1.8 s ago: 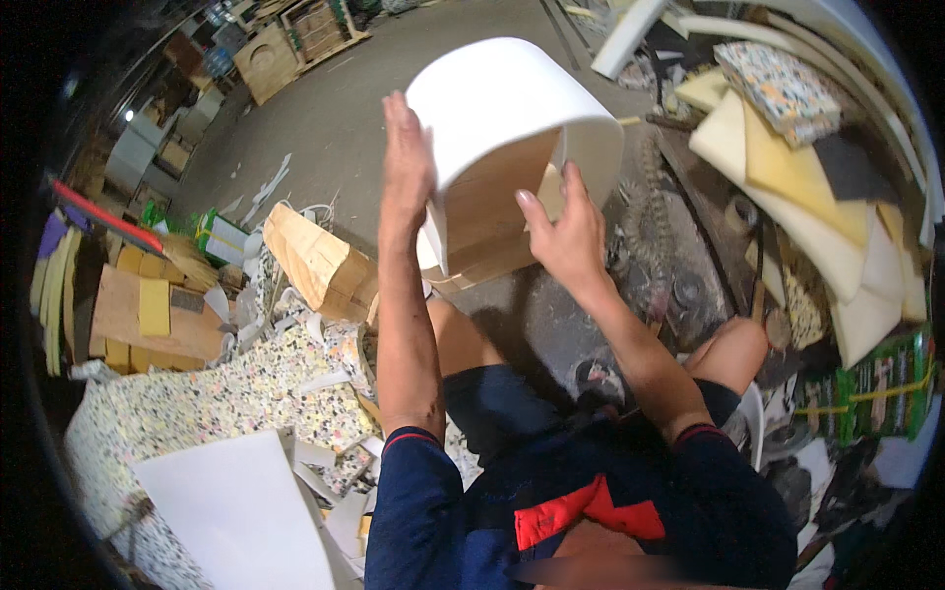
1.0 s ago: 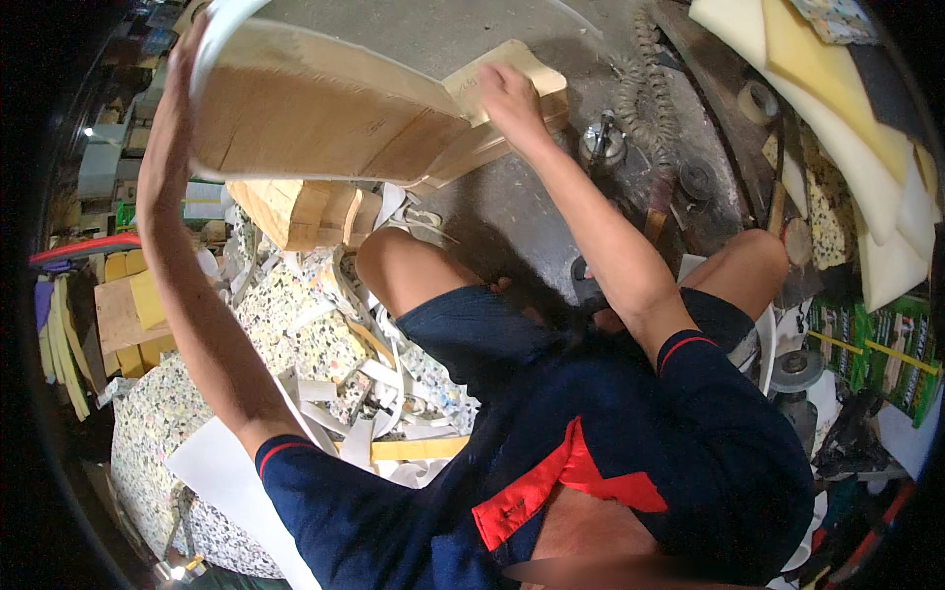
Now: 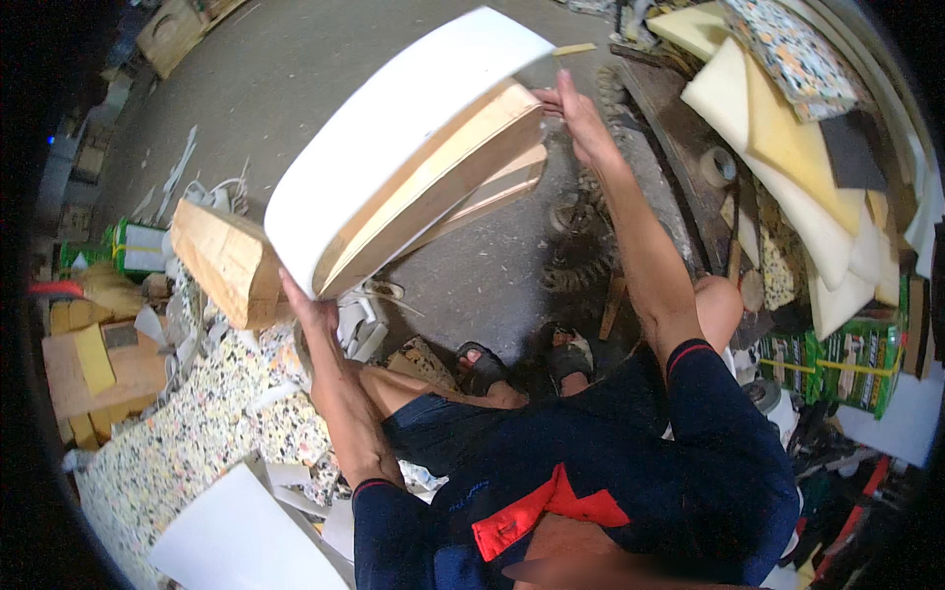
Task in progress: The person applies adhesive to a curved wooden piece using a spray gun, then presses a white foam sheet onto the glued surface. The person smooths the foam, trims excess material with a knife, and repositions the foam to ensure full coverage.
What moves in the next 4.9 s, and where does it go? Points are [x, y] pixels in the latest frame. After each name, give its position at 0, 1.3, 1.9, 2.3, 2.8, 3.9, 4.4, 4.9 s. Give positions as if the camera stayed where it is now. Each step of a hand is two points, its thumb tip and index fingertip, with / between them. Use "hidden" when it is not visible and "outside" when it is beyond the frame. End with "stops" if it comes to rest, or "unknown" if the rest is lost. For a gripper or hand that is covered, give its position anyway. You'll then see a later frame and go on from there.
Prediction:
curved wooden piece: [428, 184] [444, 200] [413, 213] [448, 158] [436, 189] [408, 184] stops
white foam sheet: [384, 125] [409, 153] [385, 150] [410, 123] [371, 111] [221, 340] [245, 318] [253, 321]
metal spray gun: [569, 218] [569, 218] [569, 218] [569, 218] [569, 218] [569, 217] [498, 290] [308, 344]
left hand: [274, 268]/[297, 246] [298, 253]/[278, 244] [310, 246]/[287, 234] [320, 249]/[278, 235] [291, 266]/[278, 257] [237, 328]/[243, 291] [260, 303]/[275, 269] [271, 308]/[281, 277]
right hand: [558, 68]/[534, 92] [546, 85]/[540, 104] [388, 176]/[403, 178] [337, 245]/[331, 239] [562, 103]/[534, 106] [558, 212]/[592, 197] [540, 258]/[536, 248] [335, 317]/[348, 303]

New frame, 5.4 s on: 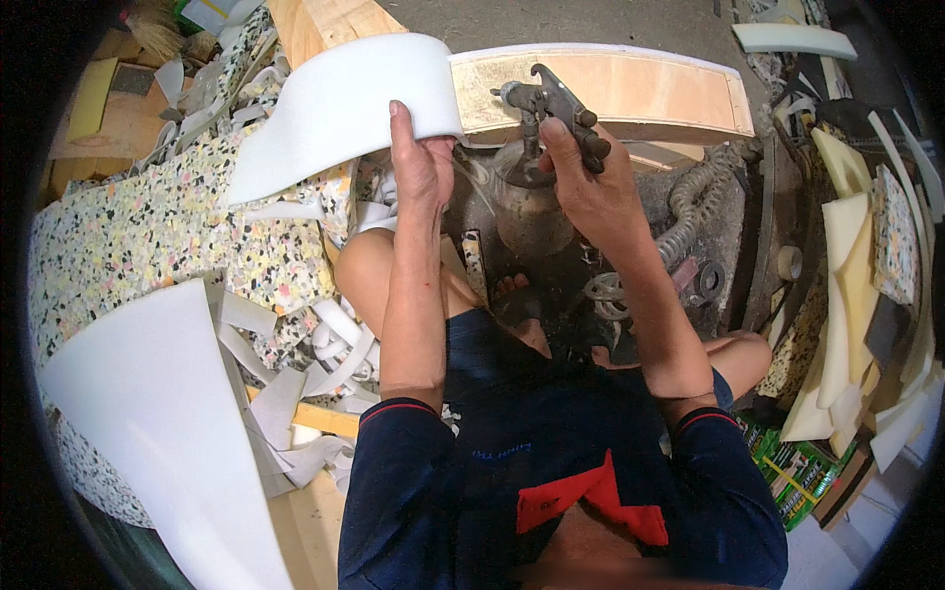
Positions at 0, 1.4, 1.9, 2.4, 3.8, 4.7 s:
white foam sheet: [347, 103] [357, 95] [361, 90] [365, 80] [353, 79] [360, 69]
metal spray gun: [536, 159] [730, 168] [765, 191] [769, 224] [574, 201] [792, 225]
left hand: [392, 100]/[412, 81] [379, 100]/[396, 87] [375, 97]/[391, 84] [357, 92]/[375, 76] [345, 101]/[374, 78] [335, 98]/[341, 86]
right hand: [537, 126]/[546, 157] [754, 129]/[729, 154] [796, 151]/[776, 163] [795, 183]/[775, 203] [596, 154]/[590, 183] [804, 185]/[780, 199]

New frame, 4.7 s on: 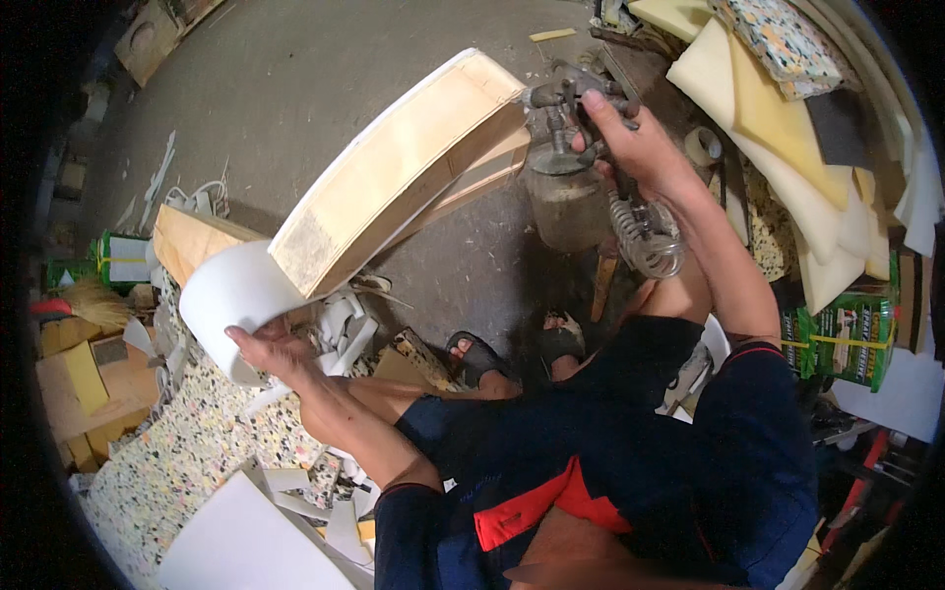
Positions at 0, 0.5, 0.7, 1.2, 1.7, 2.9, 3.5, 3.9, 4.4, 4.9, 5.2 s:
white foam sheet: [229, 295] [224, 297] [222, 300] [222, 299] [221, 295] [222, 291] [221, 295] [222, 295] [226, 290] [216, 289] [208, 288]
metal spray gun: [567, 162] [615, 118] [618, 117] [618, 108] [592, 77] [620, 139] [611, 140] [621, 139] [620, 108] [645, 144] [624, 147]
left hand: [225, 329]/[230, 308] [207, 326]/[210, 321] [206, 326]/[206, 323] [205, 328]/[209, 327] [206, 324]/[209, 324] [199, 318]/[200, 318] [200, 320]/[199, 319] [198, 323]/[201, 321] [206, 316]/[211, 317] [197, 300]/[212, 301] [194, 302]/[206, 294]
right hand: [578, 95]/[575, 128] [613, 65]/[622, 104] [632, 58]/[627, 95] [627, 53]/[624, 88] [590, 20]/[592, 58] [622, 92]/[631, 123] [603, 88]/[618, 120] [621, 95]/[631, 129] [625, 57]/[618, 95] [645, 105]/[641, 132] [634, 109]/[624, 133]

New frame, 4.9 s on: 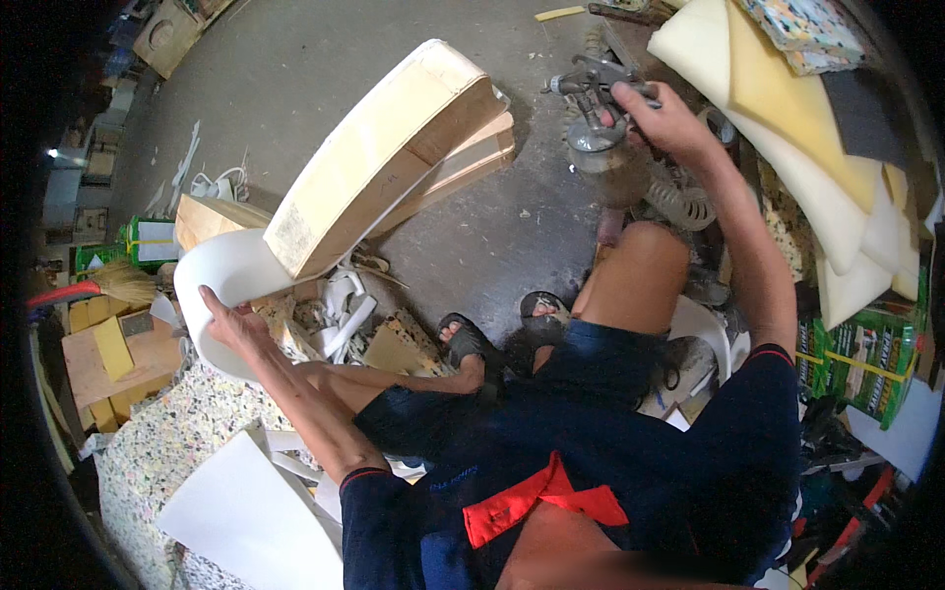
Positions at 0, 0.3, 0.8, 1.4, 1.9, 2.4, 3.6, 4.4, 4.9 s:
white foam sheet: [219, 277] [211, 276] [191, 262] [187, 198] [271, 184] [330, 103] [360, 115] [371, 133] [378, 131]
metal spray gun: [601, 130] [576, 132] [572, 169] [568, 186] [572, 172] [555, 160] stops
left hand: [201, 287]/[217, 286] [199, 289]/[211, 281] [194, 270]/[200, 262] [252, 195]/[260, 213] [312, 208]/[286, 182] [326, 185]/[287, 158] [344, 194]/[309, 167] [298, 225]/[273, 208] [331, 199]/[305, 170]
right hand: [608, 85]/[614, 117] [596, 90]/[591, 118] [574, 172]/[578, 158] [577, 197]/[595, 194] [570, 197]/[591, 186] outside outside outside outside

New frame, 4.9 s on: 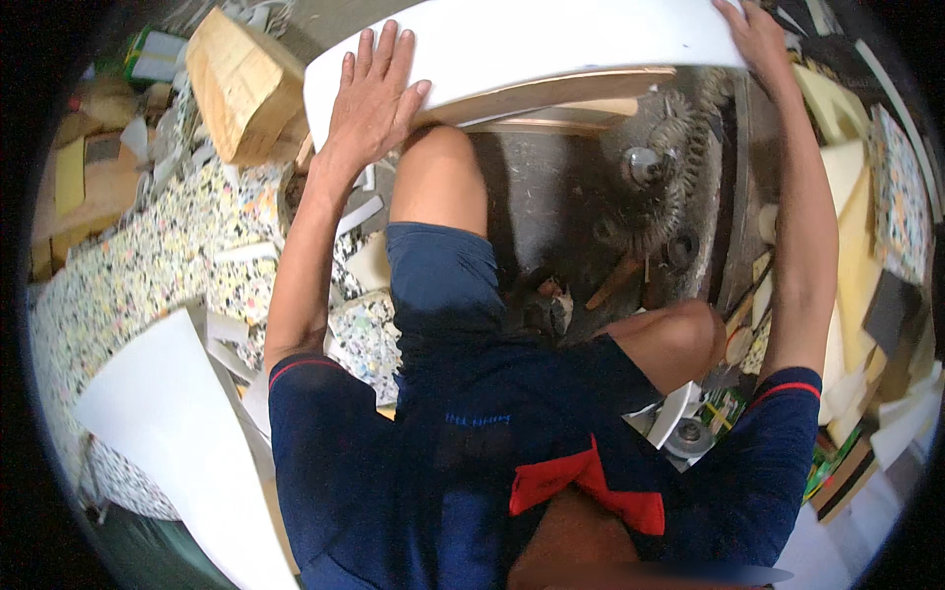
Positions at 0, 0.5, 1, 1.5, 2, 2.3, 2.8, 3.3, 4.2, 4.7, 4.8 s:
curved wooden piece: [517, 97] [517, 97] [517, 97] [517, 97] [517, 97] [517, 97] [517, 97] [517, 97] [459, 103] [479, 101] [484, 93]
white foam sheet: [517, 41] [540, 36] [520, 39] [533, 42] [553, 34] [560, 32] [556, 16] [520, 36] [515, 37] [518, 27] [518, 23]
left hand: [421, 83]/[405, 34] [519, 96]/[513, 24] [496, 109]/[487, 23] [491, 109]/[504, 39] [484, 113]/[500, 41] [485, 116]/[499, 40] [578, 139]/[609, 50] [481, 64]/[451, 17] [352, 57]/[319, 44] [330, 61]/[301, 54] [325, 62]/[295, 58]
right hand: [722, 0]/[734, 7] [720, 7]/[734, 14] outside [723, 7]/[728, 5] [707, 7]/[721, 24] [700, 9]/[716, 24] [671, 18]/[688, 34] [678, 26]/[691, 51] [607, 9]/outside [684, 108]/[635, 95] [688, 110]/[627, 88]

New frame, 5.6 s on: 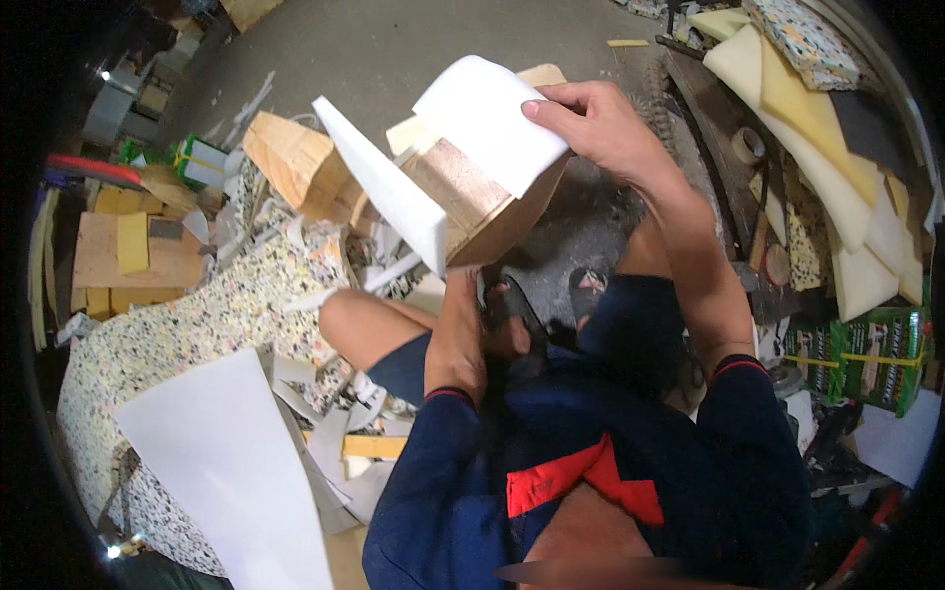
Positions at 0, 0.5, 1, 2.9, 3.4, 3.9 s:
curved wooden piece: [487, 206] [511, 218] [533, 228] [567, 244] [563, 234] [561, 236]
white foam sheet: [480, 118] [513, 146] [505, 159] [565, 180] stops
long knife with wooden handle: [763, 209] [763, 209] [763, 209] [760, 269] [614, 250] [615, 245]
left hand: [444, 200]/[471, 188] [407, 182]/[428, 156] [435, 183]/[427, 156] [524, 135]/[498, 114] stops
right hand: [526, 110]/[525, 106] [554, 140]/[554, 138] [564, 139]/[562, 137] [724, 360]/[740, 337] [645, 353]/[664, 301] [641, 349]/[658, 296]

